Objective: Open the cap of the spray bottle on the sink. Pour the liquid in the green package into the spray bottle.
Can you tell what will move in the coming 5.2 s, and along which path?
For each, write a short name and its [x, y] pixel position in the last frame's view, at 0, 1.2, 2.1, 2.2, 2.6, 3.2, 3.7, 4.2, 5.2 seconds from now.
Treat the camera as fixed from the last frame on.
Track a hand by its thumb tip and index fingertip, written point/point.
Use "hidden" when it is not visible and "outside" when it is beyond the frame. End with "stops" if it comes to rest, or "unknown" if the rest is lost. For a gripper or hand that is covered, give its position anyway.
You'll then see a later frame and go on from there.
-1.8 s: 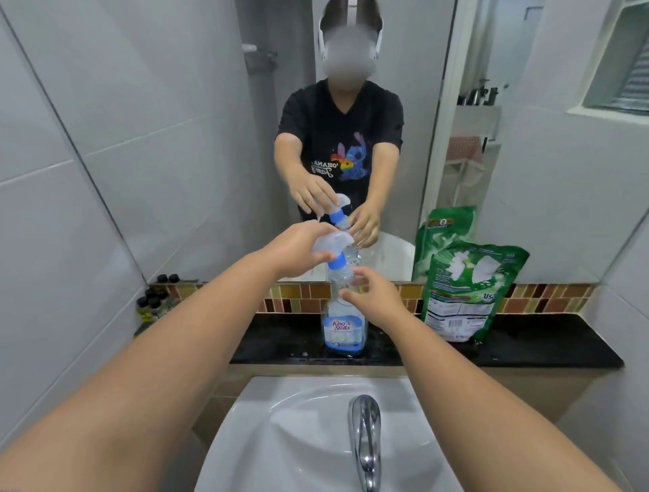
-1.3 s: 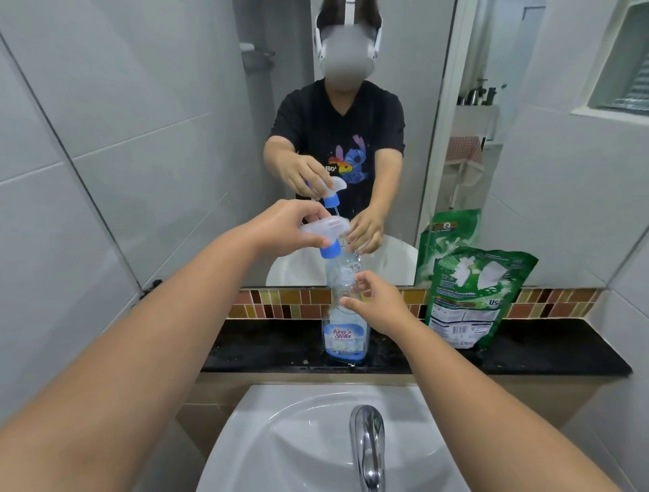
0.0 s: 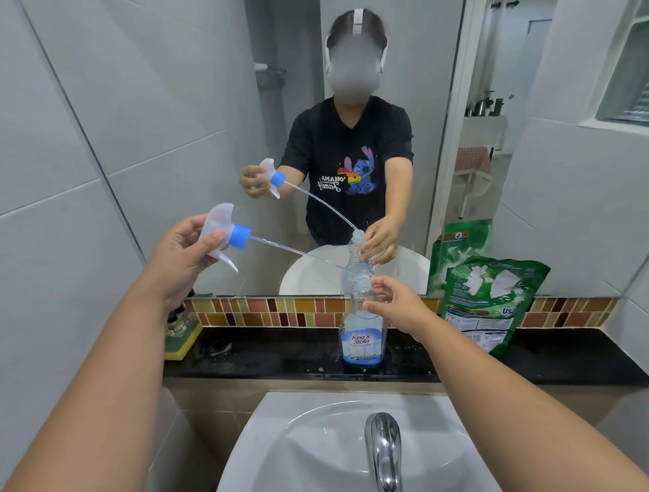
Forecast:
white and blue spray cap with tube: [225, 229] [289, 430] [342, 432] [344, 430] [348, 428] [348, 428] [348, 428] hidden hidden
green refill pouch: [488, 305] [488, 305] [488, 304] [487, 304] [474, 300] [452, 262] [434, 256] [434, 248] [429, 243]
left hand: [221, 233]/[224, 218] [283, 429]/[281, 425] [326, 421]/[320, 413] [324, 417]/[321, 407] [337, 385]/[338, 370] [371, 328]/[345, 297] [392, 319]/[354, 293] [390, 318]/[358, 301] [392, 319]/[352, 300]
right hand: [361, 304]/[366, 282] [513, 327]/[534, 319] [498, 319]/[497, 316] [499, 318]/[498, 316] [504, 305]/[496, 307] [487, 241]/[483, 240] [456, 221]/[453, 218] [442, 209]/[444, 209] [434, 205]/[435, 204]

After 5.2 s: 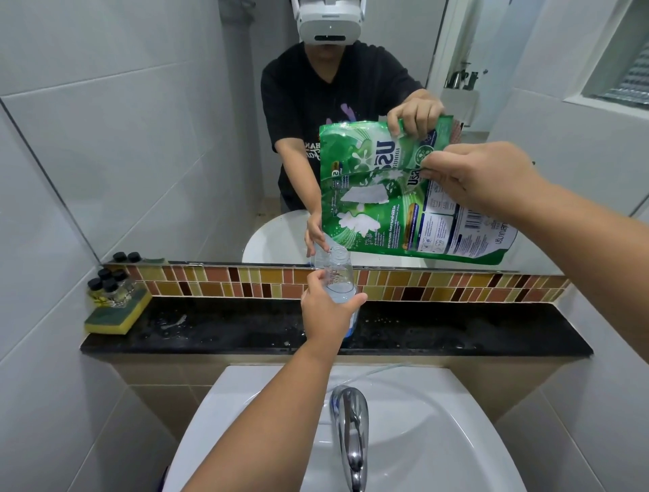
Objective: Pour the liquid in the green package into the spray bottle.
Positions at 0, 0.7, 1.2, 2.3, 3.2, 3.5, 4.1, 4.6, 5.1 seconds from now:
green refill pouch: [418, 213] [417, 206] [418, 203] [420, 202] [420, 203] [419, 205] [418, 206] [416, 217] [415, 232]
right hand: [428, 169]/[428, 168] [422, 161]/[425, 160] [424, 156]/[428, 157] [426, 155]/[429, 155] [426, 157]/[429, 156] [426, 158]/[430, 159] [425, 160]/[430, 160] [430, 175]/[434, 174] [442, 195]/[438, 194]

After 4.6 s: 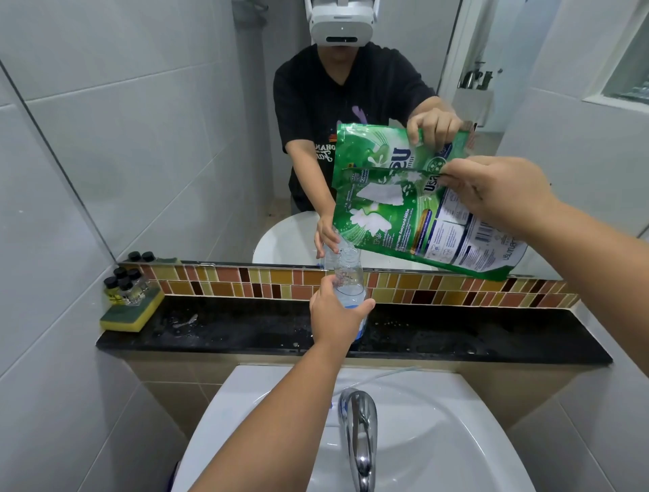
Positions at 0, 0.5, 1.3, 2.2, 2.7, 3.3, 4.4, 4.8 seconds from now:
green refill pouch: [428, 220] [427, 235] [427, 237] [425, 242] [426, 239] [426, 242] [431, 221] [431, 220]
left hand: [373, 297]/[338, 278] [372, 298]/[337, 277] [373, 298]/[338, 277] [373, 299]/[337, 277] [368, 300]/[335, 277] [349, 315]/[333, 280] [343, 311]/[336, 285] [342, 313]/[336, 287]
right hand: [443, 177]/[447, 177] [454, 198]/[451, 196] [455, 201]/[453, 197] [459, 213]/[453, 211] [461, 215]/[457, 216] [462, 218]/[459, 218] [446, 176]/[452, 178] [445, 173]/[450, 176]

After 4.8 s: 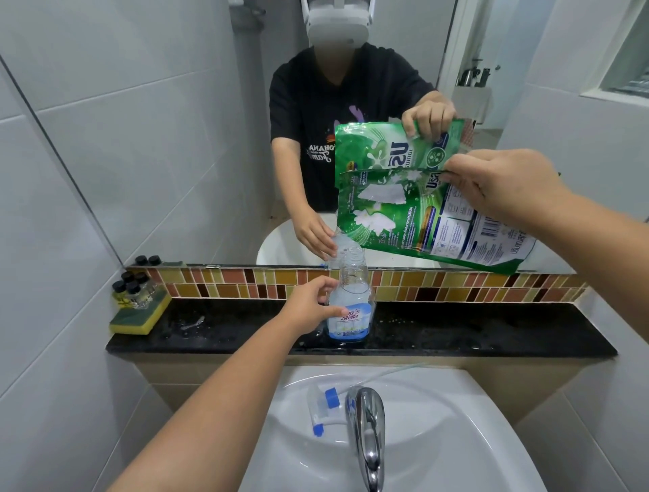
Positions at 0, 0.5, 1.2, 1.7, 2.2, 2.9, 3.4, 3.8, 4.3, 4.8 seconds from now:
right hand: [446, 171]/[450, 173] [442, 171]/[447, 173] [442, 168]/[448, 170] [439, 167]/[446, 168] [439, 166]/[445, 165] [437, 164]/[444, 163] [436, 161]/[446, 161] [438, 159]/[448, 160] [435, 160]/[444, 161] [435, 162]/[443, 164]

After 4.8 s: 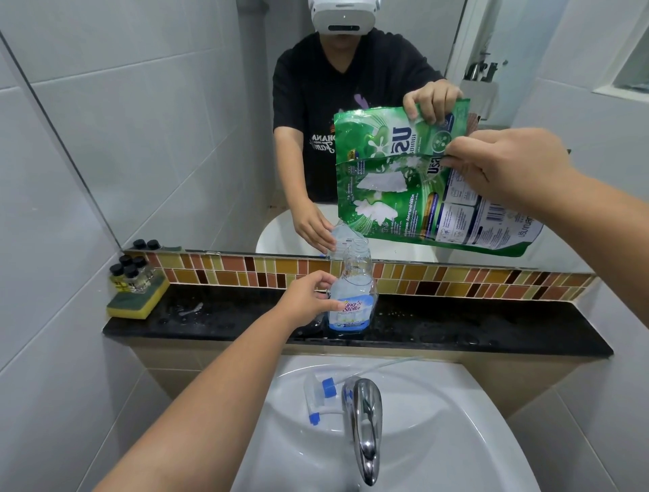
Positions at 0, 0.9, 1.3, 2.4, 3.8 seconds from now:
green refill pouch: [438, 202] [438, 202] [438, 204] [435, 228] [427, 262]
left hand: [345, 303]/[339, 285] [344, 304]/[338, 285] [343, 304]/[338, 286] [342, 305]/[337, 287] [354, 290]/[345, 269]
right hand: [447, 152]/[455, 154] [450, 153]/[456, 155] [449, 155]/[458, 158] [469, 193]/[468, 193] [469, 254]/[461, 261]

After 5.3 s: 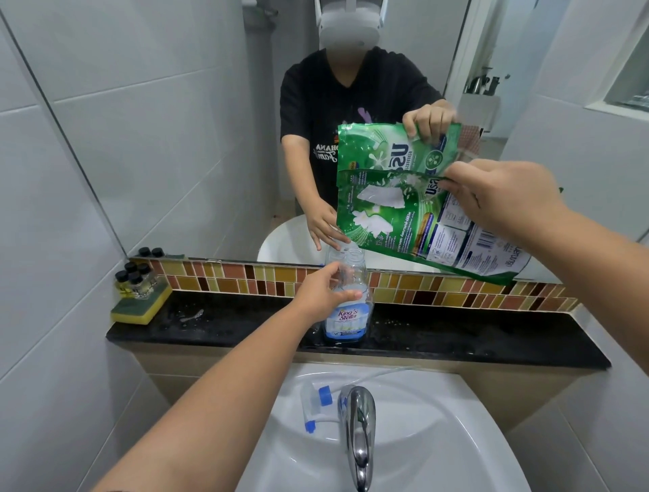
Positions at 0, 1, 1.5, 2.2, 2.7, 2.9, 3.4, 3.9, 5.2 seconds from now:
right hand: [447, 175]/[455, 179] [443, 170]/[454, 175] [438, 170]/[450, 172] [436, 172]/[447, 174] [435, 171]/[447, 173] [435, 170]/[447, 171] [435, 168]/[446, 171] [438, 170]/[449, 171] [433, 171]/[445, 173]

